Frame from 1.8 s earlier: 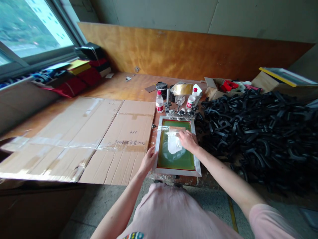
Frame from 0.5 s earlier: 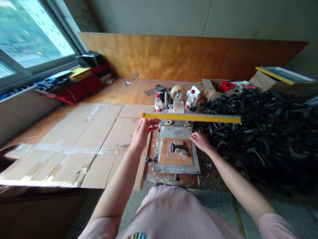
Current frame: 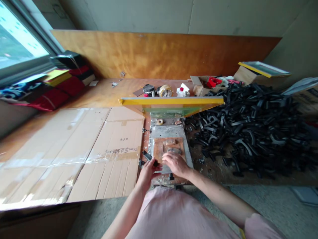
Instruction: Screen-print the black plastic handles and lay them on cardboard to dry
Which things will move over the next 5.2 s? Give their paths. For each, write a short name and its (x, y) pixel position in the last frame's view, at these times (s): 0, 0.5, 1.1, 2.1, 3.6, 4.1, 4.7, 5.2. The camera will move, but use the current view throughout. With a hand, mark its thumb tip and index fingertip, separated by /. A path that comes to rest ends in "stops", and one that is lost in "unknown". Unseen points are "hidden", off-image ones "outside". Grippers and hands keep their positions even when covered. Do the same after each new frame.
screen-printing frame with green mesh: (170, 106) (170, 106) (170, 138) (169, 147) (176, 106) (176, 106) (170, 148) (169, 147)
ink-covered wooden squeegee: (164, 106) (164, 106) (164, 106) (165, 137) hidden hidden (167, 130) (167, 136)
black plastic handle: (150, 159) (126, 164) hidden (125, 165) stops
black plastic handle: hidden hidden hidden hidden (200, 141) (167, 147) hidden hidden
left hand: (153, 157)/(156, 163) (132, 158)/(128, 164) (133, 139)/(143, 138) (148, 157)/(147, 152) (126, 166)/(123, 168) (125, 111)/(139, 113) (146, 156)/(146, 150) (149, 157)/(148, 153)
right hand: (168, 156)/(166, 157) (195, 143)/(192, 138) (184, 144)/(186, 142) (172, 151)/(168, 151) (198, 141)/(196, 137) (170, 148)/(166, 146) (183, 128)/(182, 123) (171, 150)/(170, 151)

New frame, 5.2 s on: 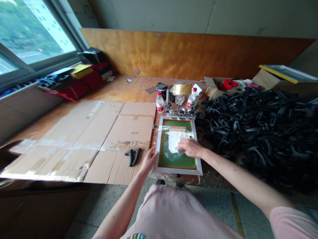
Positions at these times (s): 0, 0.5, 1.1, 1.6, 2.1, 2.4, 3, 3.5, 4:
screen-printing frame with green mesh: (177, 145) (178, 145) (189, 105) (189, 105) (189, 105) (190, 106) (178, 145) (178, 146) (183, 136)
ink-covered wooden squeegee: (177, 134) (177, 131) hidden hidden hidden hidden (177, 132) (178, 134) (179, 117)
black plastic handle: hidden hidden (179, 144) (123, 154) (126, 158) stops
left hand: (158, 152)/(157, 148) (158, 151)/(157, 146) (153, 116)/(161, 118) (129, 153)/(132, 159) (135, 141)/(133, 145) (144, 104)/(158, 104) (159, 152)/(157, 147) (159, 152)/(157, 148) (148, 130)/(156, 130)
right hand: (180, 148)/(180, 148) (176, 138)/(173, 132) (181, 144)/(184, 145) (212, 151)/(207, 152) (181, 146)/(178, 143) (181, 147)/(176, 144) (176, 139)/(176, 137) (182, 149)/(177, 149) (200, 117)/(199, 118)

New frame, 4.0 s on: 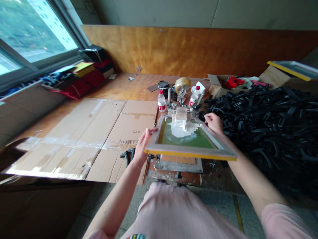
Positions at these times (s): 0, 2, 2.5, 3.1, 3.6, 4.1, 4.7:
screen-printing frame with green mesh: (185, 137) (181, 146) (180, 146) (181, 146) (193, 104) (195, 107) (195, 107)
ink-covered wooden squeegee: (181, 117) (181, 117) (179, 134) (178, 129) hidden hidden hidden
black plastic handle: hidden hidden hidden hidden (179, 145) (144, 158) (117, 163)
left hand: (149, 131)/(157, 131) (156, 148)/(157, 144) (159, 152)/(158, 147) (159, 151)/(157, 144) (149, 106)/(157, 105) (144, 153)/(149, 157) (121, 162)/(121, 167)
right hand: (203, 117)/(201, 118) (200, 132)/(198, 130) (183, 150)/(182, 151) (178, 134)/(176, 125) (187, 144)/(190, 145) (190, 142)/(189, 145) (209, 140)/(211, 137)

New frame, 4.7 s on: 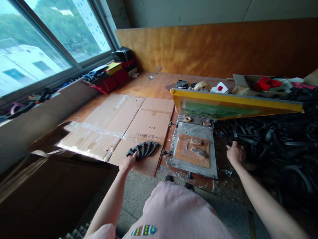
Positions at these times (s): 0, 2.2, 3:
screen-printing frame with green mesh: (221, 108) (221, 108) (202, 144)
black plastic handle: (154, 148) (147, 98) (155, 98)
black plastic handle: (149, 148) (145, 98) (152, 97)
black plastic handle: (145, 149) (141, 97) (148, 97)
black plastic handle: (140, 151) (137, 97) (145, 97)
black plastic handle: (133, 153) (135, 98) (142, 97)
black plastic handle: (232, 143) (192, 145) hidden
left hand: (138, 152)/(137, 157) (149, 107)/(148, 103) (172, 132)/(175, 132)
right hand: (227, 146)/(229, 143) (196, 148)/(196, 149) (219, 141)/(216, 140)

